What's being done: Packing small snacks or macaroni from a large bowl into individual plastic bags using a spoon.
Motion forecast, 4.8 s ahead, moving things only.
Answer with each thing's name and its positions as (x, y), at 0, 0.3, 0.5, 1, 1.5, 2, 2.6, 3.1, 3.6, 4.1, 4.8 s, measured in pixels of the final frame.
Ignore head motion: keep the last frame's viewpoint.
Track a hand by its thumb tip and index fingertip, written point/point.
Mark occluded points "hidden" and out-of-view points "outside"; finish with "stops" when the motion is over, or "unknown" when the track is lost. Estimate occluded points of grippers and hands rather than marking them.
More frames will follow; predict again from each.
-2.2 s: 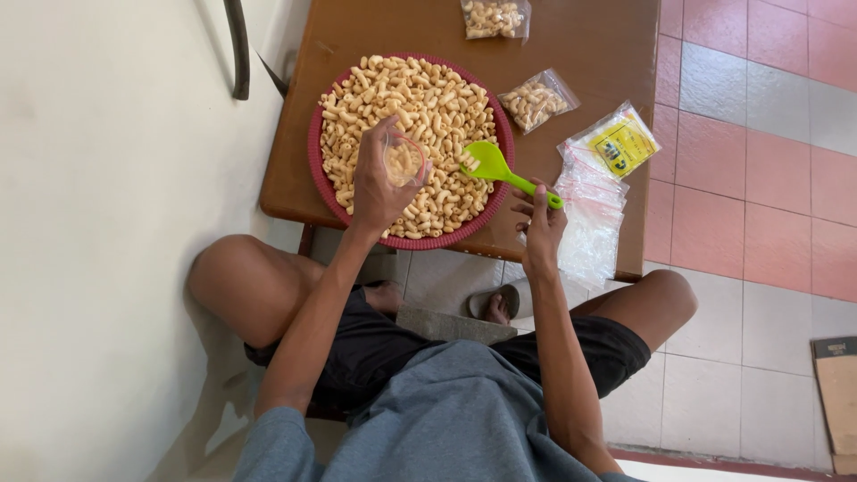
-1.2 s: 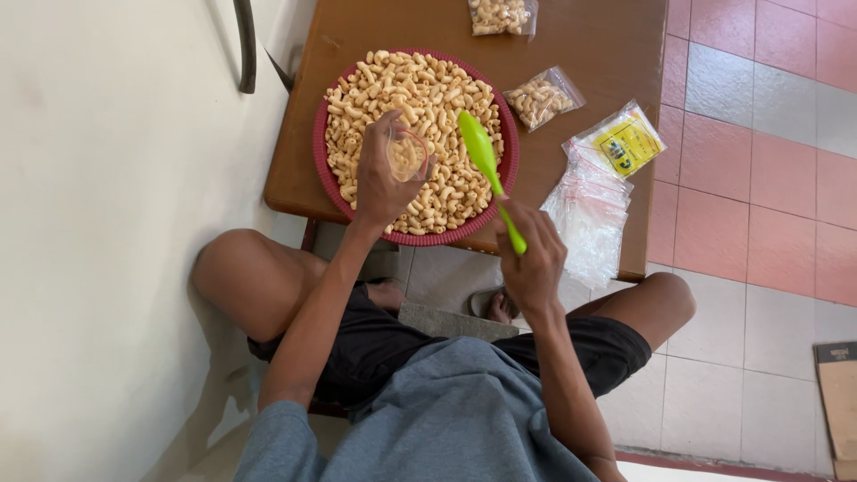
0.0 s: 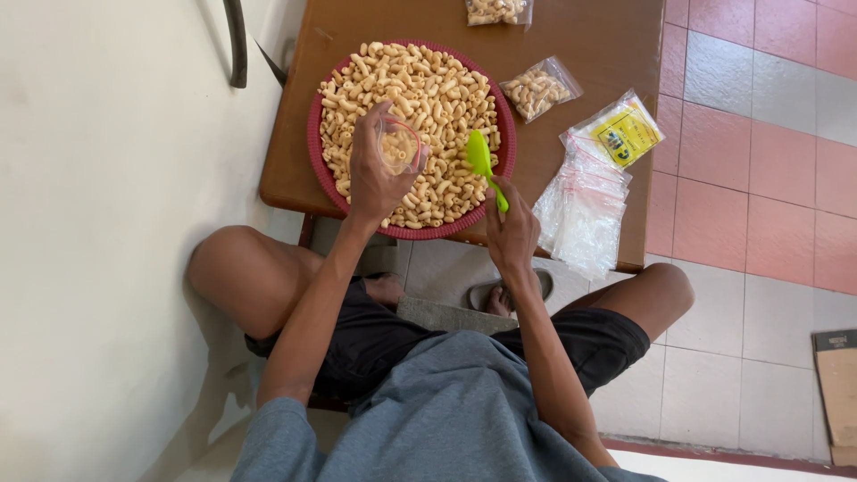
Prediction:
green plastic spoon: (483, 165) (492, 158) (486, 159) (494, 160) (497, 167) (507, 160) (494, 148) (493, 161) (505, 194) (507, 184) (504, 174)
right hand: (492, 191)/(493, 177) (493, 184)/(494, 170) (499, 183)/(498, 170) (509, 185)/(506, 171) (525, 189)/(518, 176) (557, 193)/(544, 183) (553, 192)/(536, 172) (508, 203)/(510, 180) (518, 189)/(523, 190) (532, 185)/(525, 183) (545, 188)/(532, 180)

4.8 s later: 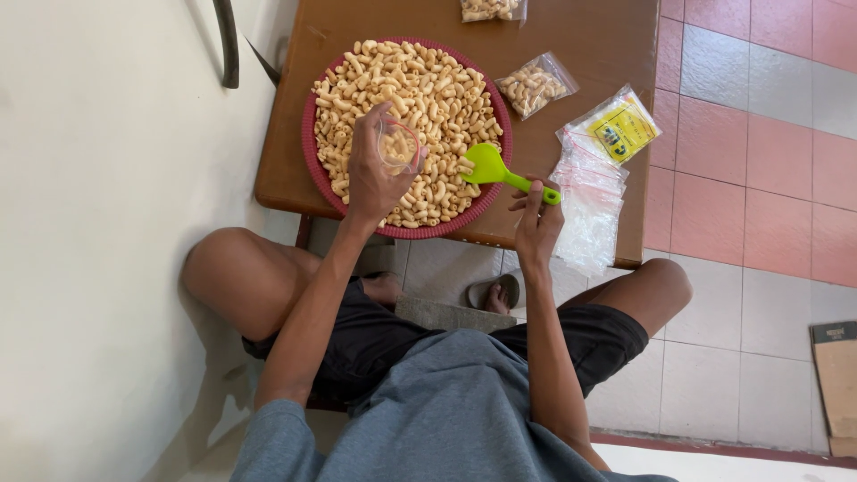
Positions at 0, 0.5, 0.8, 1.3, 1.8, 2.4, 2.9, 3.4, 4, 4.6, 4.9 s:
green plastic spoon: (499, 171) (489, 173) (491, 171) (497, 144) (499, 143) (502, 132) (495, 150) (488, 149) (493, 165) (504, 171) (513, 170)
right hand: (541, 185)/(528, 178) (533, 185)/(518, 180) (538, 188)/(523, 182) (562, 182)/(541, 162) (514, 188)/(515, 160) (498, 162)/(501, 144) (506, 178)/(504, 161) (501, 169)/(498, 154) (519, 188)/(513, 173) (532, 196)/(525, 183) (553, 196)/(543, 183)

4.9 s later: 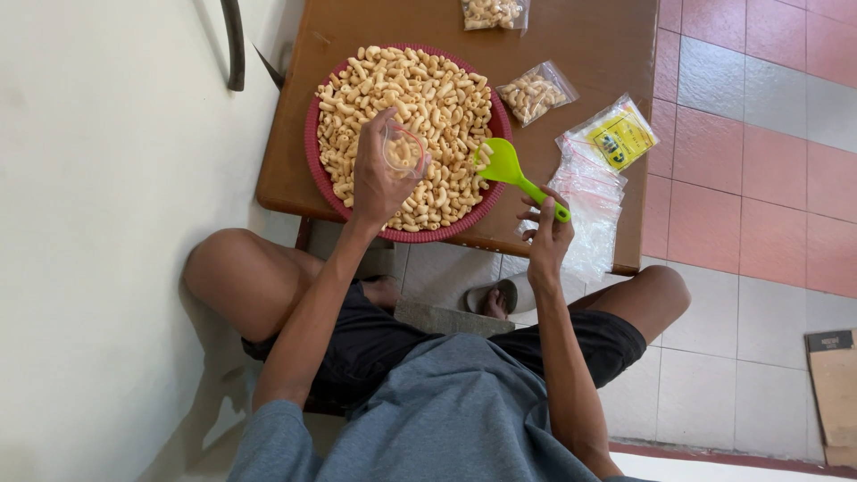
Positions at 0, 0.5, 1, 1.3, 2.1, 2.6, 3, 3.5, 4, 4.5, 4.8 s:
green plastic spoon: (514, 174) (514, 172) (493, 169) (499, 155) (491, 154) (507, 154) (496, 151) (492, 156) (498, 153) (501, 159) (499, 169)
right hand: (554, 200)/(544, 187) (557, 202)/(546, 189) (518, 196)/(515, 179) (534, 173)/(526, 161) (517, 165)/(509, 157) (541, 177)/(534, 165) (524, 168)/(516, 155) (523, 170)/(512, 159) (533, 171)/(525, 161) (549, 187)/(537, 176) (547, 192)/(536, 181)

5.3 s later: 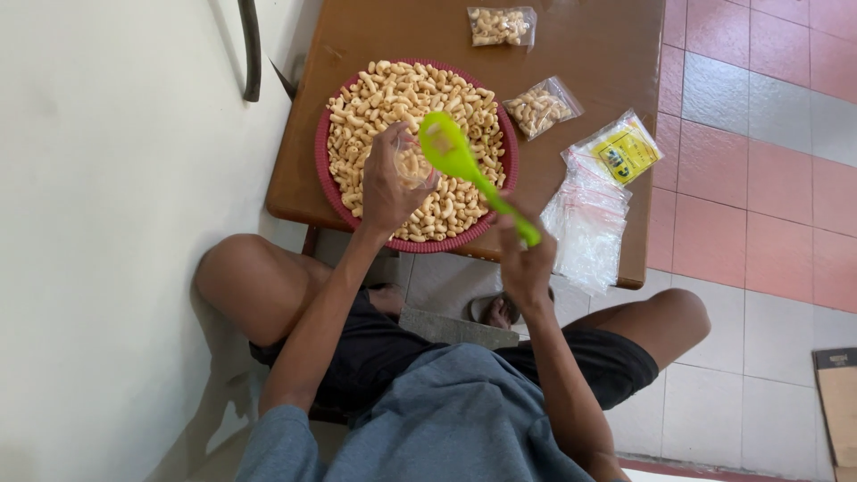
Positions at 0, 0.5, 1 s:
green plastic spoon: (467, 167) (515, 169) (506, 160)
right hand: (503, 217)/(494, 198) (526, 210)/(525, 188) (502, 189)/(503, 174)

